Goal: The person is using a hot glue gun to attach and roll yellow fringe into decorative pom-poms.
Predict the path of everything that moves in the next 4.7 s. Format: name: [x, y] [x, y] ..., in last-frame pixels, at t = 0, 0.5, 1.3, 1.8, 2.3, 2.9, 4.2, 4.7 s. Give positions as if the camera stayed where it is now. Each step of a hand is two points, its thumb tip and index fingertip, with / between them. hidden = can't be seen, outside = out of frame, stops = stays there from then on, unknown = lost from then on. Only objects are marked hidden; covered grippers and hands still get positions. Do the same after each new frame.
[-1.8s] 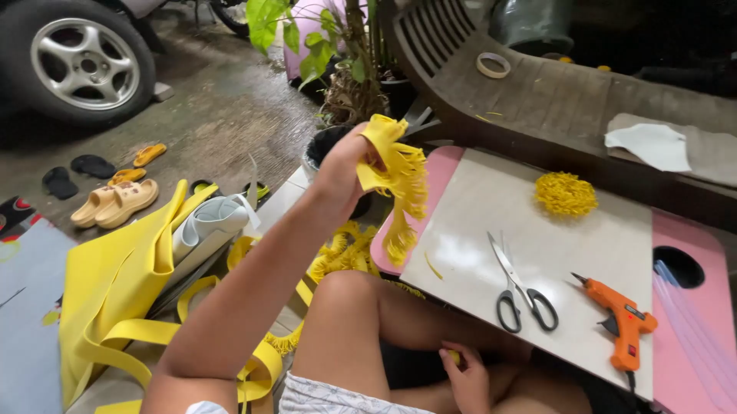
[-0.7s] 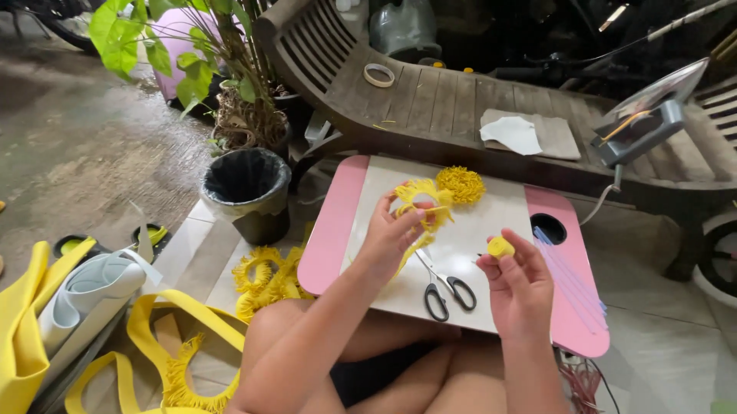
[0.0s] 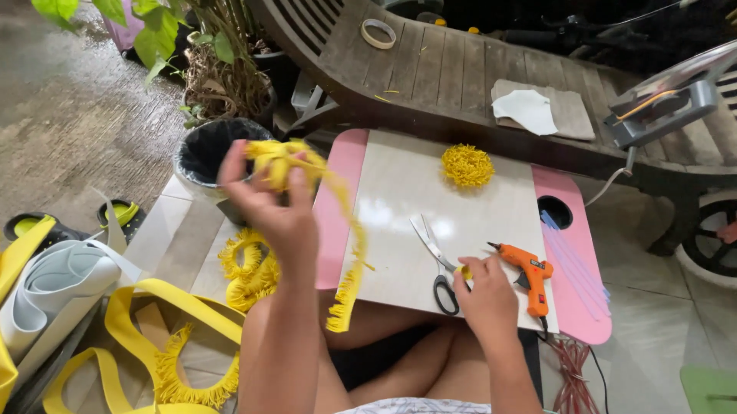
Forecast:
yellow fringed foam strip: [317, 170] [289, 231] [349, 239] [353, 249] [367, 246] [371, 245] [367, 252] [422, 361]
small yellow foam roll: [463, 273] hidden hidden [439, 313] [438, 296] [444, 292] [420, 317] [414, 303]
black-handled scissors: [442, 261] [407, 228] [428, 229] stops
left hand: [298, 169]/[238, 144] [307, 245]/[271, 245] [379, 286]/[369, 253] [396, 277]/[383, 247] [413, 287]/[401, 255] [428, 298]/[420, 271] [414, 314]/[415, 302] [409, 310]/[399, 294]
right hand: [456, 275]/[460, 265] [414, 242]/[414, 232] [391, 294]/[381, 278] [437, 326]/[432, 302] [439, 310]/[442, 293] [449, 305]/[459, 281] [450, 298]/[447, 287] [462, 318]/[467, 306]

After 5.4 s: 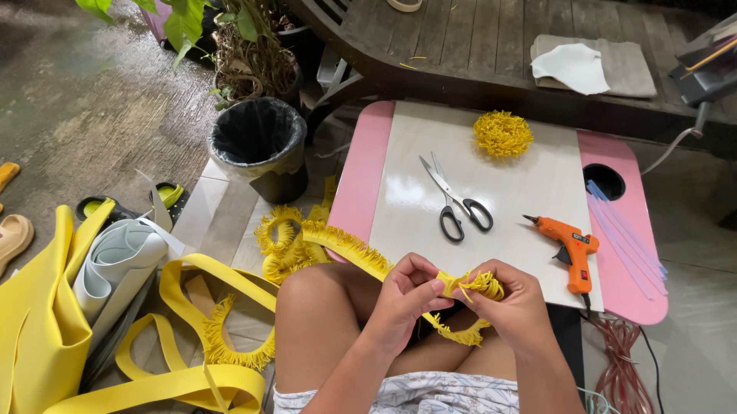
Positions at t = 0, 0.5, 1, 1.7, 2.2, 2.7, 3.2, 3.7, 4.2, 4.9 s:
yellow fringed foam strip: [449, 329] [453, 329] [454, 326] [456, 326] [456, 329] [455, 329] [456, 326] [394, 270] [404, 264] [403, 264]
small yellow foam roll: [446, 284] [448, 281] [449, 278] [450, 277] [450, 277] [448, 275] [451, 276] [453, 276] [462, 307] [460, 313]
left hand: [437, 286]/[432, 274] [441, 285]/[435, 271] [441, 282]/[431, 282] [453, 292]/[436, 284] [438, 276]/[425, 280] [438, 275]/[436, 272] [436, 271]/[434, 273] [439, 272]/[438, 274] [446, 296]/[459, 291] [445, 298]/[462, 296]
right hand: [463, 295]/[470, 287] [462, 292]/[470, 284] [460, 288]/[470, 283] [462, 289]/[471, 280] [463, 293]/[470, 266] [462, 291]/[464, 273] [462, 295]/[469, 271] [469, 296]/[472, 270] [482, 321]/[479, 304] [471, 324]/[476, 313]

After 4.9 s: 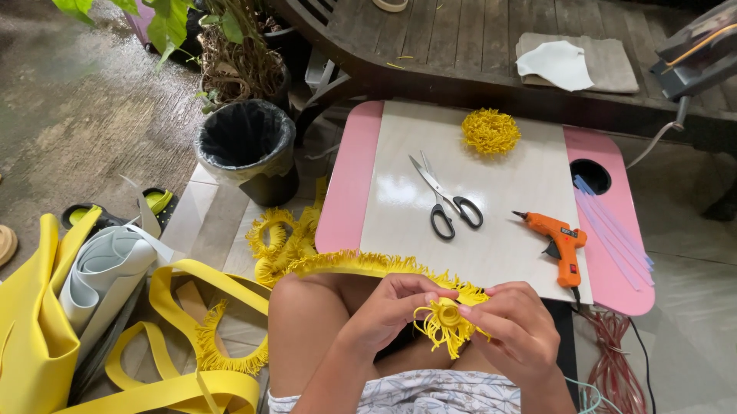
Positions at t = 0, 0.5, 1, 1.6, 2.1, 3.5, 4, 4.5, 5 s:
yellow fringed foam strip: [391, 266] [374, 267] [429, 310] stops
small yellow foam roll: [449, 313] [434, 277] [410, 261] [421, 267] [431, 273] stops
orange hot glue gun: [561, 236] [561, 236] [561, 236] [570, 242] [516, 283] [511, 297] stops
left hand: [434, 299]/[451, 296] [426, 281]/[430, 260] [407, 264]/[410, 249] [413, 274]/[418, 256] [424, 280]/[426, 261] stops
right hand: [461, 324]/[465, 313] [465, 312]/[468, 281] [532, 262]/[554, 253] [584, 268]/[582, 265] [524, 297]/[512, 292] [511, 318]/[514, 291] [511, 319]/[516, 304] [514, 317]/[517, 306] [508, 319]/[513, 304]

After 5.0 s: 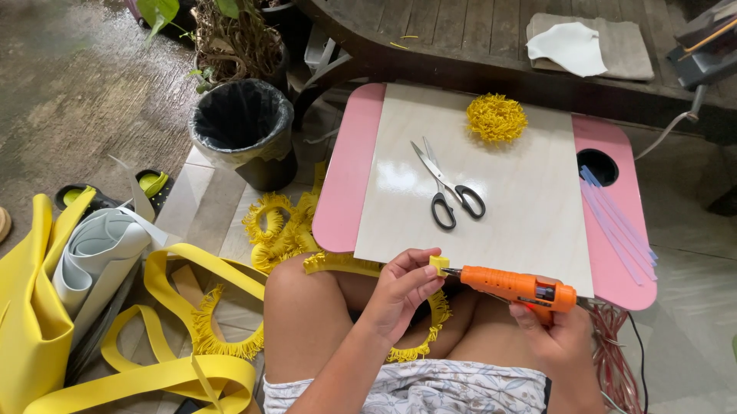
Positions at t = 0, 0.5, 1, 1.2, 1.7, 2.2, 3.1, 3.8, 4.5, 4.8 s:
yellow fringed foam strip: [439, 304] [439, 304] [439, 304] [439, 304] [439, 304] [439, 304] [439, 304] [439, 304] [412, 284] [424, 330]
small yellow foam roll: [439, 265] [438, 265] [437, 263] [436, 263] [435, 262] [396, 243] [259, 240] [260, 248] [350, 263] [375, 268]
orange hot glue gun: [521, 291] [527, 291] [526, 288] [523, 290] [518, 296] [571, 245] [551, 236] stops
left hand: [431, 272]/[436, 251] [428, 267]/[437, 251] [426, 266]/[438, 249] [424, 266]/[438, 249] [425, 266]/[436, 247] [388, 250]/[393, 229] [251, 251]/[248, 226] [251, 257]/[249, 232] [341, 276]/[343, 246] [366, 278]/[369, 249]
right hand: [514, 310]/[520, 294] [522, 309]/[528, 294] [520, 308]/[527, 291] [518, 309]/[523, 295] [510, 314]/[519, 288] [564, 266]/[605, 264] [425, 253]/[430, 247] [334, 290]/[326, 284] [387, 337]/[385, 338] [439, 301]/[435, 297]

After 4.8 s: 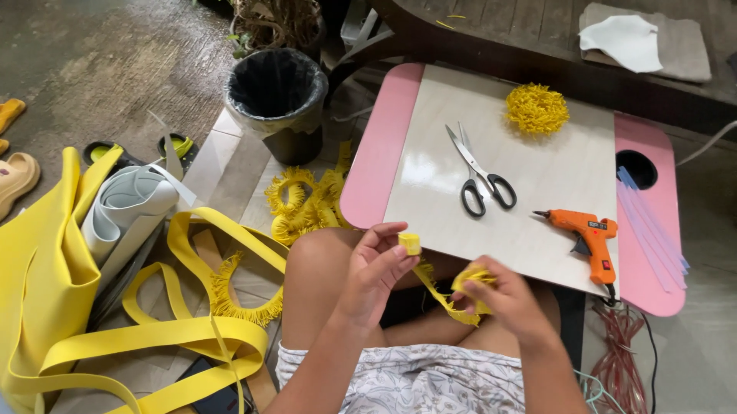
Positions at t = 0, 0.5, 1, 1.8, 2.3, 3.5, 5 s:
yellow fringed foam strip: [458, 308] [472, 307] [474, 304] [478, 300] [478, 298] [481, 299] [501, 284]
small yellow foam roll: [409, 244] [454, 275] [454, 274] [454, 271] [453, 270] [461, 274] [473, 254]
left hand: [400, 253]/[404, 225] [446, 281]/[449, 260] [448, 283]/[450, 261] [459, 280]/[452, 266] [449, 269]/[448, 263] [447, 268]/[455, 272] [460, 252]/[457, 252]
right hand: [466, 285]/[462, 280] [475, 282]/[484, 273] [466, 283]/[479, 274] [459, 278]/[473, 272] [462, 278]/[474, 265] [463, 287]/[470, 281] [476, 296]/[494, 250]

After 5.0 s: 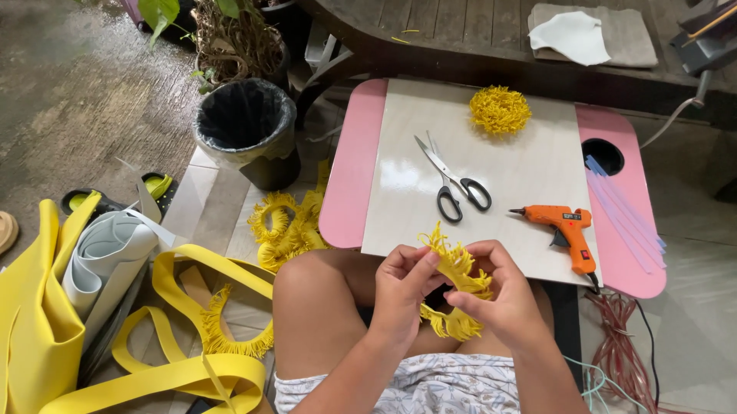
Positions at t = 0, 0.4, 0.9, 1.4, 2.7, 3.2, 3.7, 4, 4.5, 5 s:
yellow fringed foam strip: [463, 287] [458, 304] [465, 298] [449, 329] [422, 329] [409, 368] [341, 288] [362, 300] stops
small yellow foam roll: [442, 260] [439, 258] [446, 281] [452, 316] [397, 285] [391, 255] [387, 231] [421, 256] stops
orange hot glue gun: [564, 223] [564, 223] [564, 223] [564, 223] [566, 226] [599, 215] [604, 238] [531, 280] [497, 293] [493, 293]
left hand: [430, 259]/[427, 259] [431, 248]/[425, 257] [432, 279]/[429, 275] [439, 313]/[448, 311] [394, 291]/[396, 256] [369, 404]/[341, 374] [378, 237]/[387, 217] [409, 266]/[421, 246] [402, 261]/[422, 245] [403, 263]/[420, 247]
right hand: [451, 300]/[465, 253] [448, 275]/[462, 271] [457, 312]/[461, 273] [451, 329]/[456, 333] [577, 249]/[597, 257] [607, 244]/[618, 245] [592, 271]/[607, 238] [524, 304]/[533, 274] [493, 312]/[507, 286] [493, 311]/[505, 288]

